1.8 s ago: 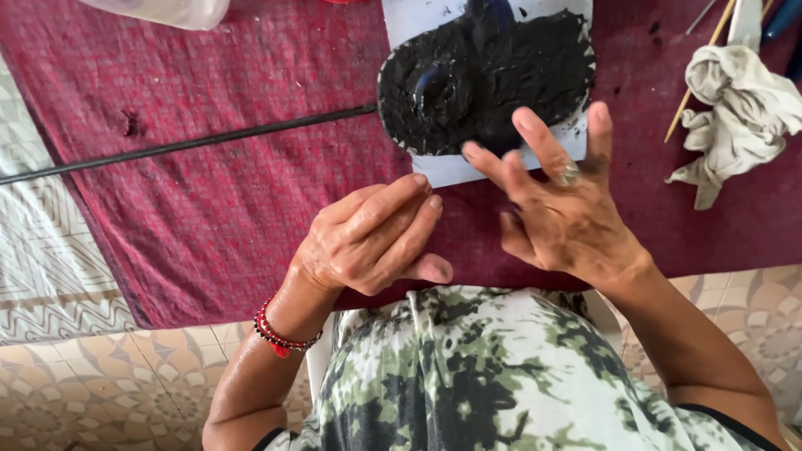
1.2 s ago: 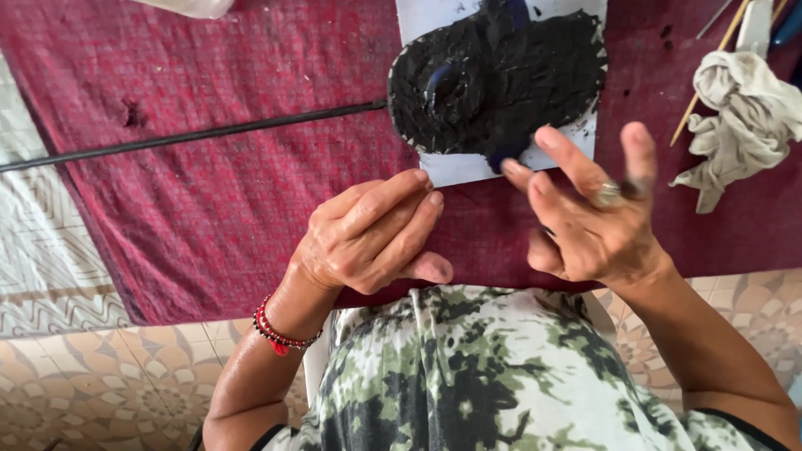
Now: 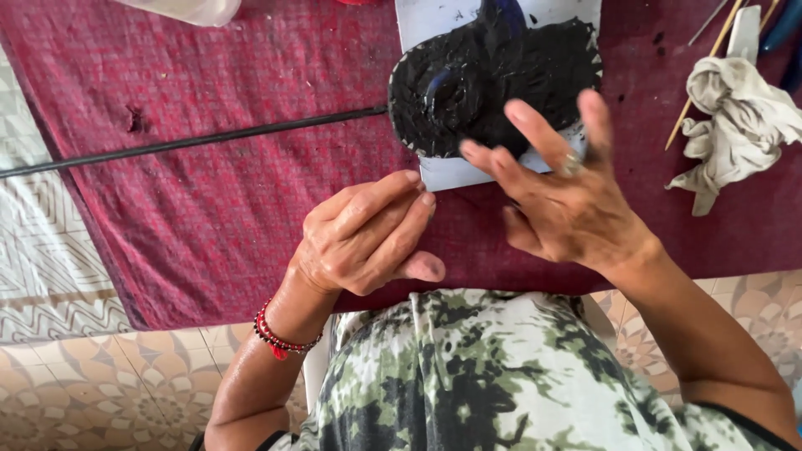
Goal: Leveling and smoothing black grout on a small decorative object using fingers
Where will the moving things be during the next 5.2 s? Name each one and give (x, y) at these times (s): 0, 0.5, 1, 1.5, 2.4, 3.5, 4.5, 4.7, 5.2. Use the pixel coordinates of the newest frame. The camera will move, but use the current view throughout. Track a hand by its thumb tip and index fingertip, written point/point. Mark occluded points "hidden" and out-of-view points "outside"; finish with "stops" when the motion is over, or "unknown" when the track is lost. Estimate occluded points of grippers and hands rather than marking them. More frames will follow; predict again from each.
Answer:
left hand: (444, 274)/(431, 203) (442, 276)/(428, 206) (441, 275)/(428, 207) (442, 272)/(426, 207) (446, 255)/(431, 192) (433, 224)/(418, 168) (445, 210)/(437, 164) (445, 210)/(436, 165) (450, 220)/(438, 172)
right hand: (498, 209)/(495, 158) (498, 218)/(524, 146) (509, 167)/(559, 72) (516, 104)/outside (582, 152)/(672, 46) (592, 126)/(707, 19) (538, 42)/outside (531, 70)/outside (554, 111)/outside

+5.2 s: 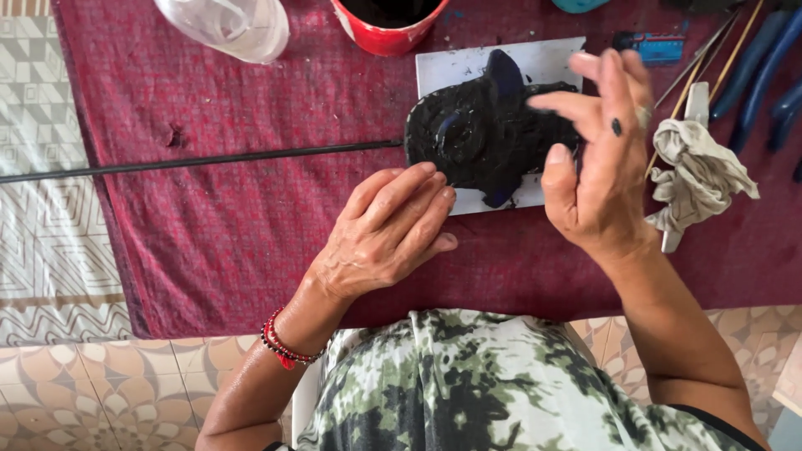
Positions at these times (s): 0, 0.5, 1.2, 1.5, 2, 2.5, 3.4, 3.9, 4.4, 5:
left hand: (459, 236)/(451, 194) (455, 246)/(447, 197) (455, 257)/(446, 205) (453, 270)/(443, 214) (453, 267)/(443, 213) (447, 299)/(435, 234) (451, 295)/(440, 232) (451, 286)/(447, 228) (455, 281)/(448, 229) (458, 280)/(449, 225)
right hand: (552, 147)/(607, 63) (534, 208)/(534, 133) (520, 201)/(522, 140) (455, 193)/(471, 110) (518, 179)/(553, 105) (461, 197)/(454, 148) (486, 230)/(491, 159) (499, 236)/(537, 178) (542, 210)/(601, 141) (537, 223)/(595, 164)

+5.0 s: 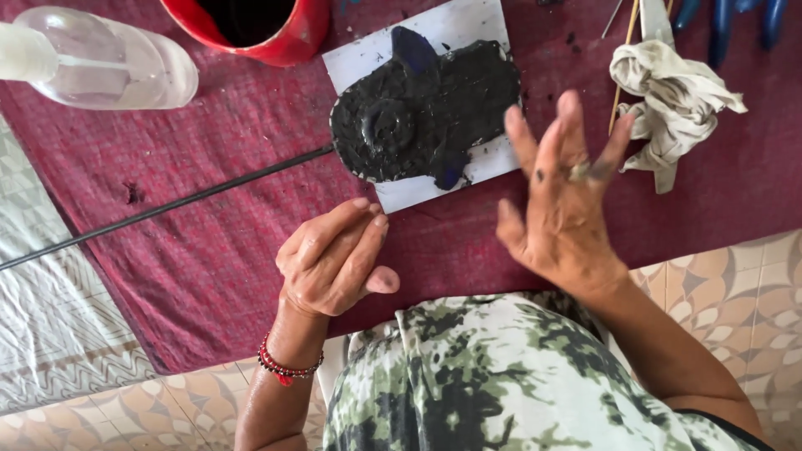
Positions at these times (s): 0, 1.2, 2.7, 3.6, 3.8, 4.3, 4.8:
left hand: (397, 281)/(387, 224) (394, 280)/(385, 223) (395, 274)/(386, 218) (375, 287)/(367, 224) (373, 293)/(361, 228) (353, 308)/(343, 237) (345, 310)/(330, 239)
right hand: (495, 198)/(536, 122) (477, 214)/(491, 145) (517, 167)/(598, 77) (455, 210)/(462, 148) (426, 234)/(405, 184) (446, 228)/(415, 188) (452, 253)/(417, 209)

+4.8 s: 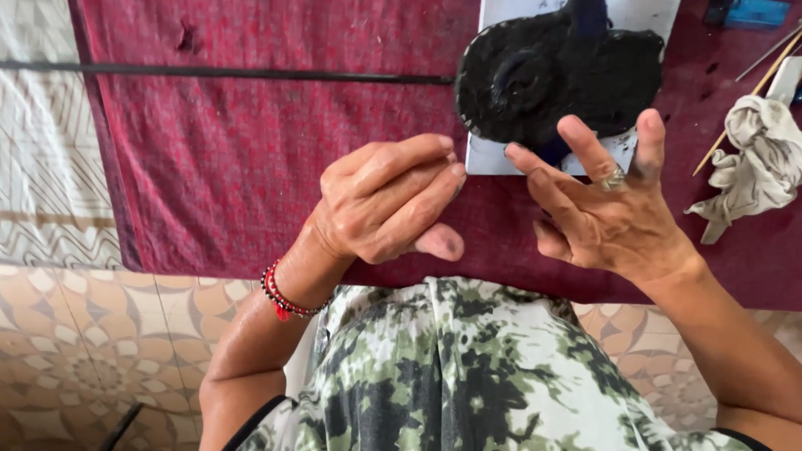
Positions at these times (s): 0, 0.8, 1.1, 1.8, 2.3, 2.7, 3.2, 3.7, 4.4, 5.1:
black grouted ornament on a long rod: (559, 80) (559, 80) (559, 80) (559, 80) (559, 80) (559, 80) (559, 80) (558, 68) (572, 109) (564, 118)
left hand: (464, 256)/(459, 176) (457, 255)/(450, 173) (459, 251)/(452, 168) (457, 246)/(448, 169) (458, 219)/(449, 153) (430, 80)/(434, 51) (461, 107)/(468, 23) (410, 79)/(462, 32) (452, 96)/(468, 83) (455, 105)/(465, 93)
right hand: (525, 236)/(522, 179) (535, 229)/(516, 171) (511, 186)/(540, 127) (521, 201)/(537, 148) (505, 223)/(506, 146) (602, 183)/(714, 109) (616, 163)/(748, 74) (625, 157)/(792, 80) (700, 183)/outside (714, 192)/outside

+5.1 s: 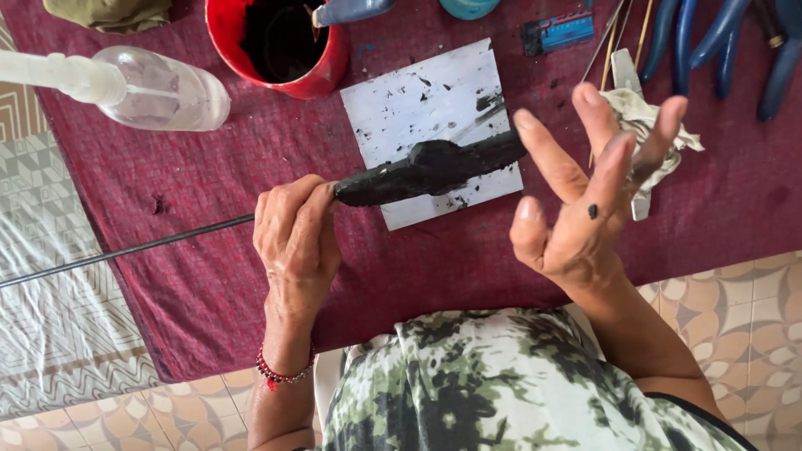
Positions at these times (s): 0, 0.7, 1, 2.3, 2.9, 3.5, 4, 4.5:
black grouted ornament on a long rod: (430, 172) (426, 173) (428, 170) (431, 168) (428, 153) (424, 141) (432, 137) (437, 138)
left hand: (320, 201)/(333, 187) (317, 200)/(331, 188) (314, 201)/(331, 187) (335, 198)/(336, 188) (333, 183)/(333, 171) (327, 176)/(330, 160) (327, 169)/(337, 163) (341, 184)/(340, 189)
right hand: (531, 203)/(616, 147) (447, 237)/(527, 157) (462, 219)/(520, 134) (546, 187)/(623, 108) (502, 223)/(577, 141) (518, 214)/(590, 140) (549, 203)/(626, 137) (528, 193)/(637, 147)

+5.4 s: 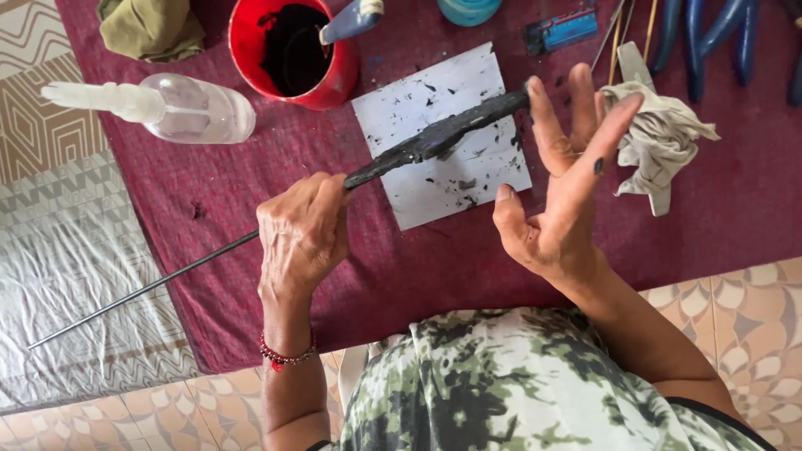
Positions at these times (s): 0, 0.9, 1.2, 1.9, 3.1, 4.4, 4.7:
black grouted ornament on a long rod: (439, 135) (435, 130) (431, 123) (428, 121) (422, 105) (431, 123) (430, 116)
left hand: (339, 184)/(338, 202) (328, 186)/(334, 208) (320, 200)/(332, 211) (329, 194)/(332, 208) (328, 180)/(336, 192) (327, 198)/(336, 202) (321, 197)/(330, 208)
right hand: (503, 181)/(628, 108) (482, 178)/(499, 153) (502, 168)/(475, 146) (476, 152)/(451, 151) (434, 203)/(472, 145) (460, 176)/(538, 102) (436, 184)/(524, 89)

